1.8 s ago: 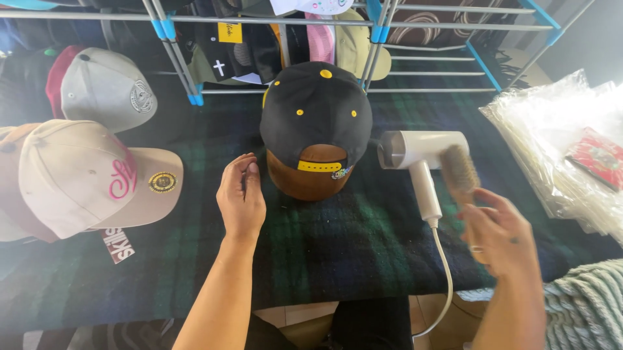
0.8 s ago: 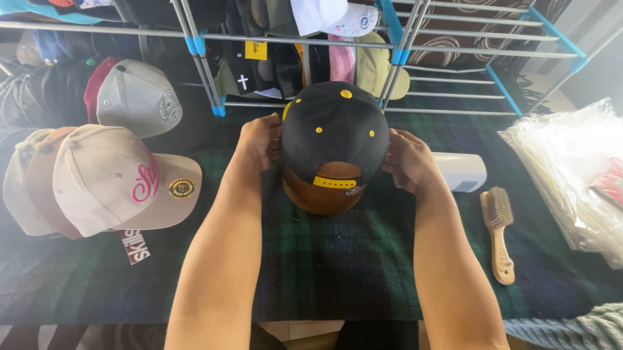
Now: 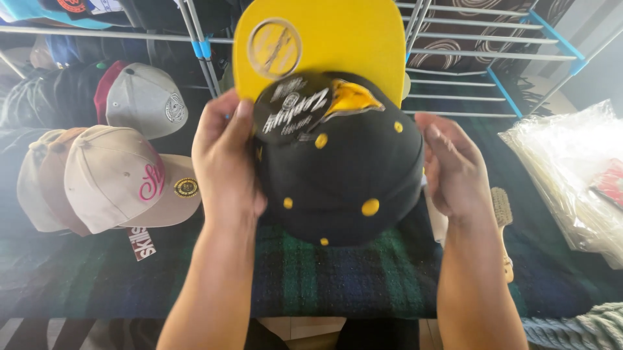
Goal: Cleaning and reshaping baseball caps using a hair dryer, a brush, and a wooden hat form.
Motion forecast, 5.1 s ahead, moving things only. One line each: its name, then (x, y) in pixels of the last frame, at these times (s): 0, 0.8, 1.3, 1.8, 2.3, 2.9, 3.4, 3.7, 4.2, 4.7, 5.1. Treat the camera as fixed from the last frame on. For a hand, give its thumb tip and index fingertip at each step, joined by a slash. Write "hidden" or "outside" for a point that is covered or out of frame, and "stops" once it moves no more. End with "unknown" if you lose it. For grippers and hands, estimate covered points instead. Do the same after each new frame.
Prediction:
black and yellow cap with wildcat logo: (329, 126) (379, 172) (331, 232) (356, 246) (365, 244) (370, 271) (372, 304) (356, 260) (347, 281) (298, 257) (281, 250)
left hand: (247, 103)/(247, 94) (318, 266)/(300, 238) (247, 269)/(240, 246) (275, 228)/(276, 187) (276, 215)/(285, 201) (325, 323)/(338, 246) (312, 332)/(307, 314) (307, 241)/(346, 233) (262, 212)/(315, 210) (211, 234)/(209, 205) (192, 237)/(190, 214)
right hand: (429, 125)/(415, 117) (433, 226)/(420, 192) (419, 216)/(379, 155) (430, 209)/(405, 151) (427, 290)/(434, 230) (434, 307)/(414, 270) (459, 299)/(400, 304) (449, 236)/(440, 230) (397, 241)/(391, 246) (373, 224)/(359, 227) (362, 224)/(343, 227)

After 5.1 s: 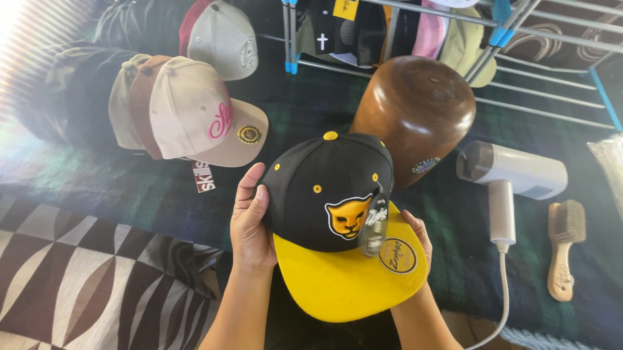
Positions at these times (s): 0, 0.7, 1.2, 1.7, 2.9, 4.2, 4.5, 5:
black and yellow cap with wildcat logo: (339, 222) (283, 233) (236, 157) (134, 138) (217, 19) (238, 52) (237, 55) (225, 49)
left hand: (262, 190)/(261, 167) (213, 232)/(223, 220) (171, 124)/(182, 117) (45, 118)/(50, 114) outside (199, 40)/(196, 44) (197, 53)/(189, 49) (199, 59)/(195, 55)
right hand: (417, 215)/(397, 213) (354, 145)/(319, 145) (329, 113)/(291, 117) (243, 108)/(214, 116) (272, 54)/(276, 40) (272, 86)/(291, 76) (277, 91)/(285, 82) (236, 68)/(244, 27)

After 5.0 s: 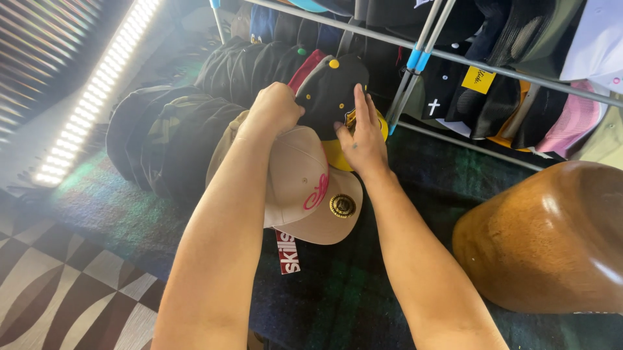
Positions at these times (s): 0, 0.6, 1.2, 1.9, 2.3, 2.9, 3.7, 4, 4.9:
beige cap with pink lettering: (307, 185) (307, 185) (307, 185) (307, 185) (307, 185) (323, 200) (297, 224) (282, 217) (262, 195)
left hand: (301, 110)/(295, 104) (291, 96)/(296, 88) (287, 93)/(291, 92) (286, 92)/(291, 96) (298, 125)/(303, 120) (315, 113)/(317, 115) (266, 234)/(261, 208) (261, 225)/(252, 203) (134, 157)/(115, 151)
right hand: (338, 124)/(358, 84) (341, 126)/(358, 89) (338, 142)/(370, 106) (338, 162)/(354, 146) (347, 166)/(356, 155) (355, 176)/(351, 163) (309, 215)/(322, 187) (305, 212)/(315, 187) (285, 214)/(296, 166)

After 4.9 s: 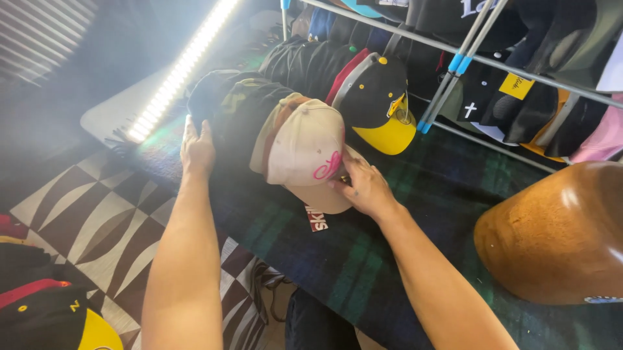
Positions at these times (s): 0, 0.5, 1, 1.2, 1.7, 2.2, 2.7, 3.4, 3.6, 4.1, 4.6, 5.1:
black and yellow cap with hawk logo: (54, 323) (54, 323) (54, 323) (54, 323) (54, 323) (54, 323) (54, 323) (54, 323) (54, 323) outside outside outside
beige cap with pink lettering: (311, 151) (302, 147) (312, 145) (311, 144) (293, 167) stops
left hand: (203, 122)/(188, 116) (196, 123)/(166, 115) (298, 176)/(282, 132) (297, 172)/(281, 132) (298, 178)/(270, 137) (297, 177)/(271, 137) (275, 181)/(256, 159) (122, 319)/(124, 323) outside outside outside outside
right hand: (322, 181)/(336, 143) (329, 175)/(345, 134) (334, 207)/(335, 174) (332, 206)/(333, 172) (379, 135)/(397, 105) (374, 146)/(383, 116) (328, 157)/(320, 147) (188, 280)/(189, 266) (114, 317)/(114, 301) outside outside outside

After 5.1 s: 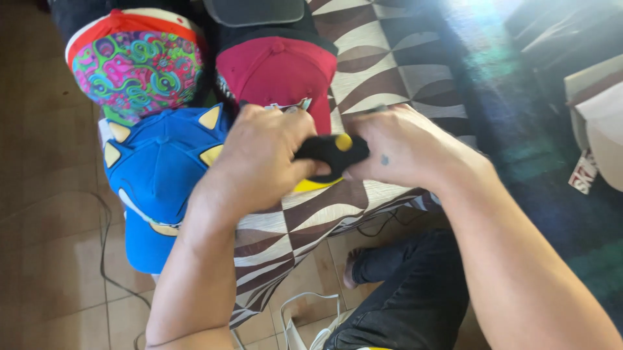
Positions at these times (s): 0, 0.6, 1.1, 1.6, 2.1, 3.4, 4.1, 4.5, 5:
black and yellow cap with hawk logo: (326, 157) outside outside outside outside outside outside outside outside
left hand: (329, 169)/(303, 147) outside outside outside outside outside outside outside outside
right hand: (353, 175)/(366, 158) outside outside outside outside outside outside outside outside

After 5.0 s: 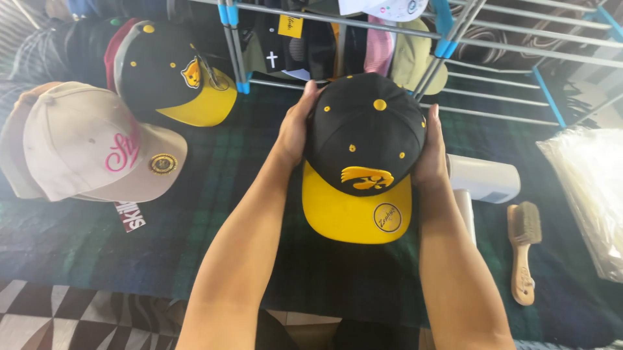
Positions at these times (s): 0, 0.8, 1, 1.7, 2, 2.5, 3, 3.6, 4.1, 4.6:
wooden-handled brush: (523, 249) (523, 249) (523, 249) (523, 249) (523, 249) (523, 249) (596, 225) (327, 135) (265, 138) (280, 163)
left hand: (310, 83)/(329, 87) (301, 118)/(315, 101) (303, 120)/(317, 102) (305, 95)/(330, 96) (299, 103)/(317, 109) (269, 107)/(284, 102) (238, 111)/(245, 99) (327, 170)/(303, 109) (257, 156)/(259, 121) (290, 177)/(268, 149)
right hand: (437, 111)/(396, 106) (434, 121)/(394, 127) (433, 120)/(394, 126) (439, 118)/(391, 118) (434, 110)/(390, 117) (526, 167)/(526, 169) (575, 225)/(599, 217) (399, 222)/(413, 187) (419, 156)/(428, 137) (414, 155)/(420, 140)

